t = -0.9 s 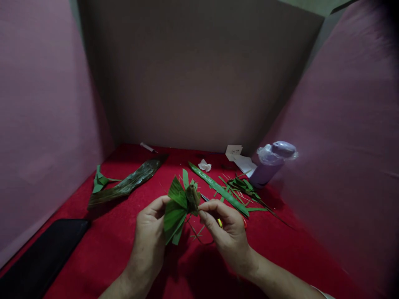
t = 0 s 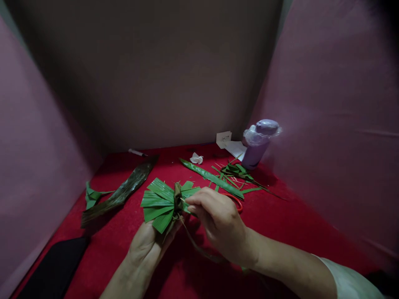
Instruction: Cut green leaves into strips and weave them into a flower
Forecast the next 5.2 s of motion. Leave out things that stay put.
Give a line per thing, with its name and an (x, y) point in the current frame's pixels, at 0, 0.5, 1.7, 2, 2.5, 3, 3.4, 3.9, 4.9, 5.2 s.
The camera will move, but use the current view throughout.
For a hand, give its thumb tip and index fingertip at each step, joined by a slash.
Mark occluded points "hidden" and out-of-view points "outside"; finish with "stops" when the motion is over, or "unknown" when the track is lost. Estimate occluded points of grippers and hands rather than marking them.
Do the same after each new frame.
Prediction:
woven green leaf flower: (170, 203) (170, 204) (187, 229) (186, 230) (182, 228) (189, 233) (192, 228) (191, 227) (177, 206) (178, 207)
left hand: (175, 208)/(171, 192) (176, 205)/(171, 200) (170, 221)/(172, 213) (171, 219)/(174, 214) (171, 217)/(173, 214) (173, 224)/(176, 218) (177, 219)/(180, 212) (175, 218)/(180, 211) (181, 209)/(181, 194) unknown
right hand: (194, 206)/(186, 208) (196, 205)/(190, 207) (194, 214)/(196, 222) (194, 216)/(193, 222) (197, 219)/(193, 223) (199, 221)/(196, 226) (200, 223)/(198, 224) (201, 216)/(198, 226) (198, 212)/(197, 216) (202, 209)/(201, 216)

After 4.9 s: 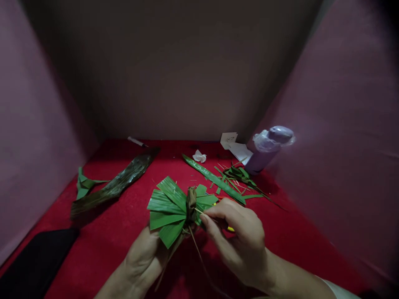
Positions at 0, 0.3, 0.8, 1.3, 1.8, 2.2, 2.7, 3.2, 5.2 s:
woven green leaf flower: (182, 209) (184, 211) (186, 213) (189, 216) (195, 240) (198, 241) (198, 242) (198, 239) (201, 238)
right hand: (208, 221)/(207, 225) (214, 218)/(212, 226) (210, 219)/(208, 226) (210, 229)/(207, 232) (206, 234)/(203, 243) (203, 233)/(206, 245) (200, 231)/(205, 241) (200, 232)/(204, 237) (203, 228)/(199, 231)

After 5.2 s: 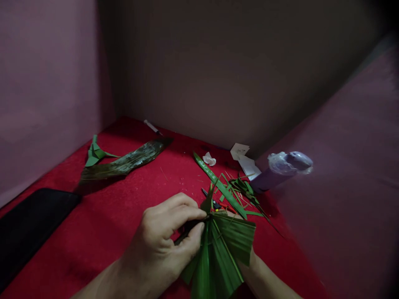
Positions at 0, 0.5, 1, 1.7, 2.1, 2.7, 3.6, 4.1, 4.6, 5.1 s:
woven green leaf flower: (216, 239) (217, 240) (217, 239) (215, 239) (215, 238) (214, 239) (214, 238) (213, 236) (212, 231) (194, 206)
left hand: (199, 223)/(214, 220) (201, 223)/(215, 220) (200, 222)/(214, 219) (199, 221)/(213, 220) (198, 221)/(212, 218) (200, 220)/(215, 219) (199, 221)/(213, 219) (198, 219)/(211, 216) (200, 217)/(210, 214) (198, 214)/(200, 191)
right hand: (217, 230)/(207, 232) (218, 231)/(213, 240) (219, 232)/(214, 235) (221, 228)/(214, 227) unknown

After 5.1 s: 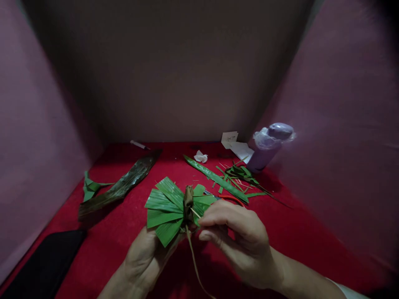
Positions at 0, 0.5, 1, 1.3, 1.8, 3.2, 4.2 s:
woven green leaf flower: (181, 209) (184, 210) (185, 210) (184, 207) (202, 228) (202, 233) (201, 232)
wooden toothpick: (196, 213) (205, 208) (205, 209) (205, 209) hidden hidden hidden
left hand: (185, 216)/(185, 193) (187, 220)/(188, 193) (191, 215)/(188, 194) (190, 221)/(185, 212) (184, 221)/(191, 213) (186, 220)/(193, 217) (187, 222)/(193, 220)
right hand: (205, 234)/(200, 230) (220, 215)/(210, 217) (220, 216)/(210, 216) (215, 215)/(212, 218) (205, 222)/(209, 232) (197, 220)/(200, 225) (199, 226)/(198, 225)

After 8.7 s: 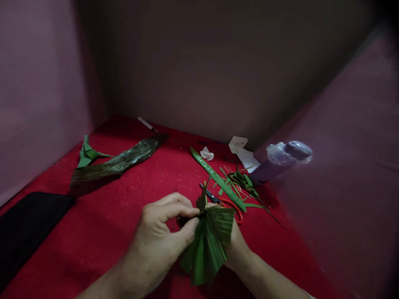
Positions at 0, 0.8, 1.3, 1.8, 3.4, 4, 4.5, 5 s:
woven green leaf flower: (207, 229) (206, 227) (204, 221) (231, 213) (219, 213) (217, 225) (193, 207) (172, 186)
left hand: (198, 216)/(204, 218) (196, 212)/(203, 216) (199, 212)/(203, 214) (195, 213)/(201, 211) (202, 218)/(202, 211) (206, 234)/(221, 233) (193, 213)/(185, 209) (174, 191)/(174, 171)

